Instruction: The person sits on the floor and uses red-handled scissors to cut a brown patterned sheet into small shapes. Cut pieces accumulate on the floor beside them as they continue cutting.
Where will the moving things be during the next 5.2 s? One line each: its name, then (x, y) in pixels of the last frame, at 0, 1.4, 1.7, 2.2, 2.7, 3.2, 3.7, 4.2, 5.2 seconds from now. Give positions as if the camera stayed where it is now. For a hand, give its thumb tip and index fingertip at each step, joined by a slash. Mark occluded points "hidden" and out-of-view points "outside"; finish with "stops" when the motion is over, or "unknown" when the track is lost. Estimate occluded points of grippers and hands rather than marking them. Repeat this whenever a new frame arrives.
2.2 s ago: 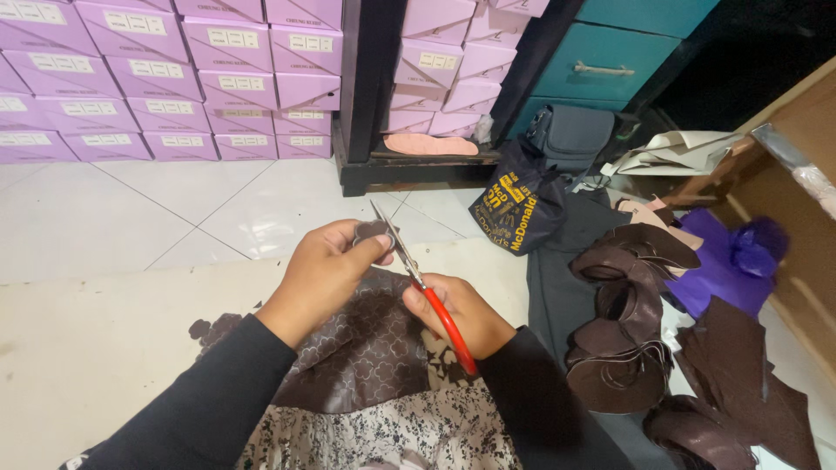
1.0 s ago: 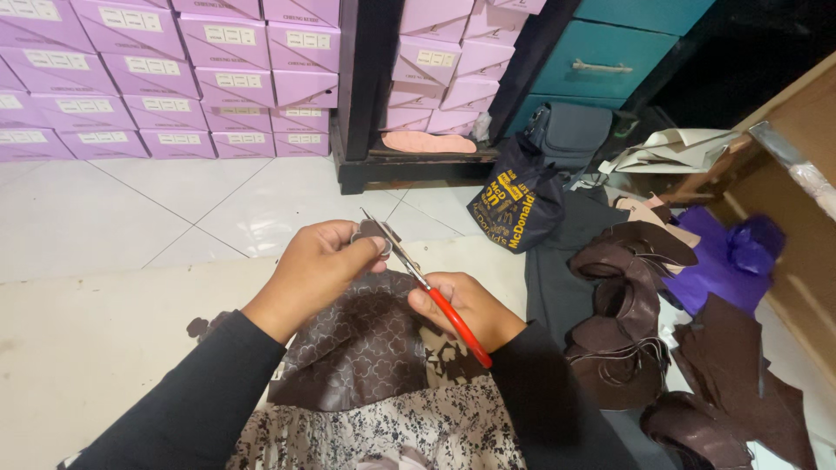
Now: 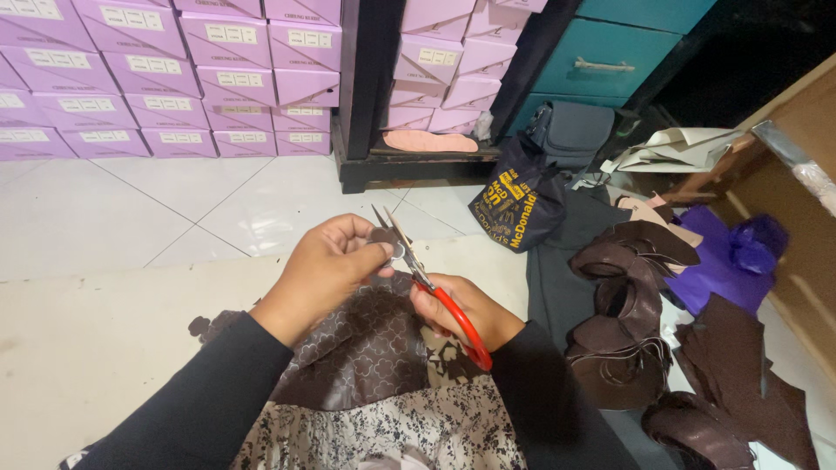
left hand: (386, 246)/(385, 243) (387, 246)/(372, 231) (387, 249)/(374, 232) (385, 247)/(377, 232) (394, 249)/(389, 238) (394, 248)/(395, 246) (394, 240)/(399, 246) (392, 238)/(395, 238) (388, 240)/(388, 239)
right hand: (416, 293)/(420, 314) (414, 294)/(423, 317) (410, 302)/(416, 315) (409, 298)/(413, 311) (416, 293)/(417, 310) (415, 290)/(393, 289) (417, 292)/(414, 313) (418, 281)/(422, 310) (415, 286)/(432, 313)

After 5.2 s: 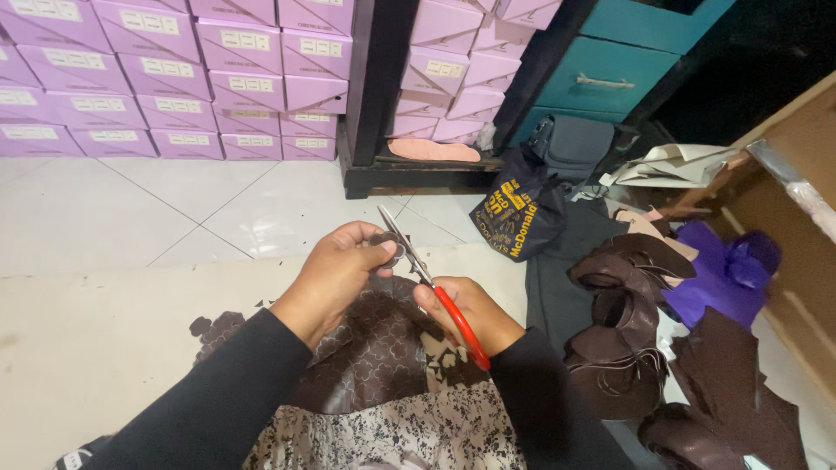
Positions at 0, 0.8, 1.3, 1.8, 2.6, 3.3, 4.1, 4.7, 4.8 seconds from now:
red-handled scissors: (430, 282) (441, 270) (426, 284) (430, 284) (462, 259) (455, 258) (440, 264) (435, 246) (431, 242)
small brown flower cutout: (387, 248) (381, 242) (377, 228) (391, 232) (309, 259) hidden hidden hidden hidden
brown flower-patterned strip: hidden hidden hidden hidden hidden hidden (348, 325) (381, 235) (389, 215)
left hand: (393, 244)/(394, 244) (389, 252)/(395, 237) (373, 242)/(364, 202) (378, 241)/(376, 231) (301, 245)/(301, 250) (310, 297)/(301, 273) (357, 355)/(341, 335) (378, 234)/(379, 222) (384, 223)/(382, 212)
right hand: (419, 290)/(435, 318) (433, 275)/(436, 301) (416, 295)/(432, 323) (420, 291)/(434, 321) (452, 265)/(451, 297) (443, 265)/(450, 298) (425, 281)/(445, 307) (421, 253)/(425, 279) (415, 249)/(414, 269)

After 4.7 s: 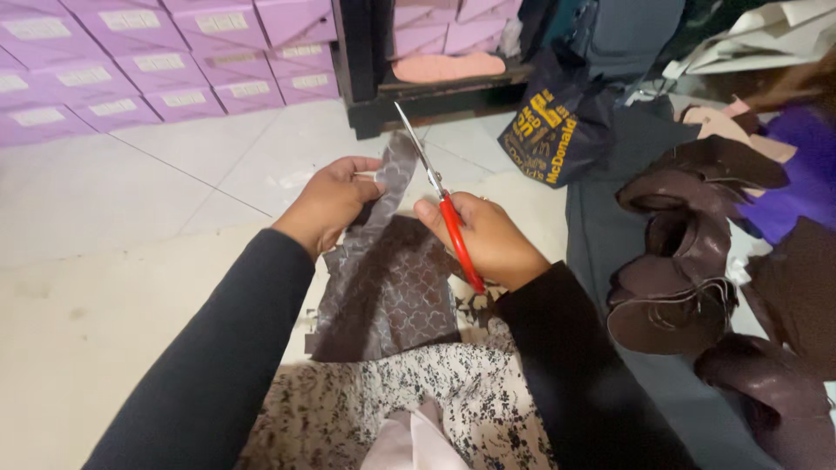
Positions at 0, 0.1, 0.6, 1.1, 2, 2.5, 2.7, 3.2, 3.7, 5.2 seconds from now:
red-handled scissors: (440, 193) (436, 188) (462, 183) (425, 224) (427, 223) (423, 220) (424, 219) (429, 224) (434, 224) (423, 239)
brown flower-patterned strip: (388, 183) (389, 161) (377, 156) (340, 158) (339, 169) (337, 178) (332, 174) (328, 165) stops
left hand: (383, 182)/(385, 168) (384, 171)/(383, 158) (397, 194)/(390, 193) (379, 170)/(369, 166) (383, 176)/(391, 185) (378, 175)/(390, 186) (376, 175)/(386, 183) (375, 173)/(380, 186) (374, 175)/(380, 185) (371, 198)/(369, 198)
right hand: (423, 205)/(434, 231) (416, 200)/(421, 221) (429, 205)/(437, 216) (405, 240)/(418, 256) (411, 244)/(416, 253) (407, 237)/(409, 252) (408, 239)/(416, 254) (417, 242)/(429, 257) (423, 246)/(437, 259) (412, 266)/(423, 271)

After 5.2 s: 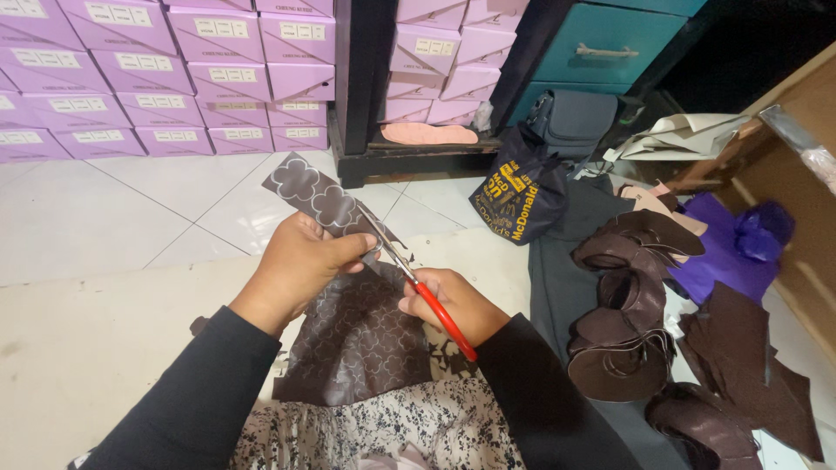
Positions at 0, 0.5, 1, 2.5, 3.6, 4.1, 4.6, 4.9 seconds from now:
red-handled scissors: (413, 278) (414, 277) (419, 269) (419, 264) (431, 258) (418, 271) stops
brown flower-patterned strip: (328, 205) (329, 209) (336, 216) (337, 220) (328, 204) (352, 193) (364, 198) (370, 197)
left hand: (369, 238)/(367, 238) (369, 233)/(359, 244) (382, 233)/(376, 253) (380, 231)/(380, 246) (364, 233)/(364, 224) (361, 226)/(366, 202) (370, 230)/(366, 191) (377, 230)/(368, 187)
right hand: (402, 303)/(412, 308) (402, 306)/(411, 306) (410, 295)/(412, 297) (407, 284)/(414, 295) (417, 276)/(426, 294) (406, 290)/(409, 304) (402, 298)/(407, 309) (403, 297)/(408, 307)

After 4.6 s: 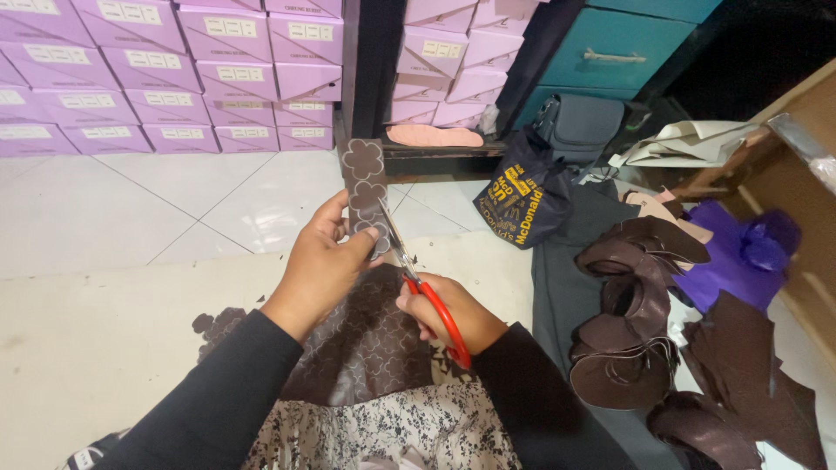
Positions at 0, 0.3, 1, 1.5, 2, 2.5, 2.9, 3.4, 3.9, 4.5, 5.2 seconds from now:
brown flower-patterned strip: (368, 198) (374, 198) (375, 196) (375, 195) (388, 182) (399, 185) (399, 183) (398, 191) (403, 191) (406, 205) (405, 219)
left hand: (374, 231)/(370, 191) (380, 231)/(373, 188) (386, 230)/(379, 190) (382, 230)/(379, 180) (387, 225)/(384, 213) (384, 218)/(391, 225) (383, 216)/(391, 223) (376, 221)/(384, 228) (382, 224)/(391, 218) (383, 228)/(389, 222) (378, 233)/(386, 230)
right hand: (404, 300)/(409, 311) (406, 299)/(410, 309) (406, 293)/(409, 306) (412, 295)/(419, 308) (406, 284)/(414, 300) (402, 283)/(409, 297) (404, 284)/(411, 297) (405, 288)/(417, 302) (400, 285)/(409, 300) (406, 289)/(415, 302) (409, 297)/(420, 309)

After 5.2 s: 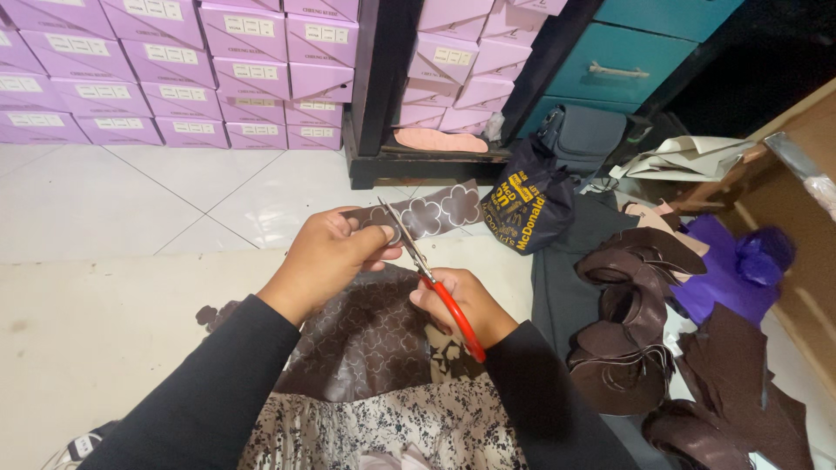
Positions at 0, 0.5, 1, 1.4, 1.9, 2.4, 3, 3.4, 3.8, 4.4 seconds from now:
brown flower-patterned strip: (414, 217) (422, 227) (421, 226) (427, 222) (428, 224) (428, 228) (423, 244) (422, 240) (419, 238) (433, 227)
left hand: (388, 230)/(395, 228) (391, 238)/(398, 240) (393, 233)/(392, 233) (400, 239)/(399, 237) (398, 241)/(396, 239) (394, 240)/(388, 239) (395, 248)/(386, 230) (394, 246)/(381, 230) (390, 240)/(381, 224) (401, 245)/(396, 245)
right hand: (415, 294)/(425, 306) (415, 301)/(424, 306) (416, 301)/(425, 305) (421, 299)/(427, 304) (422, 308)/(427, 309) (419, 305)/(431, 308) stops

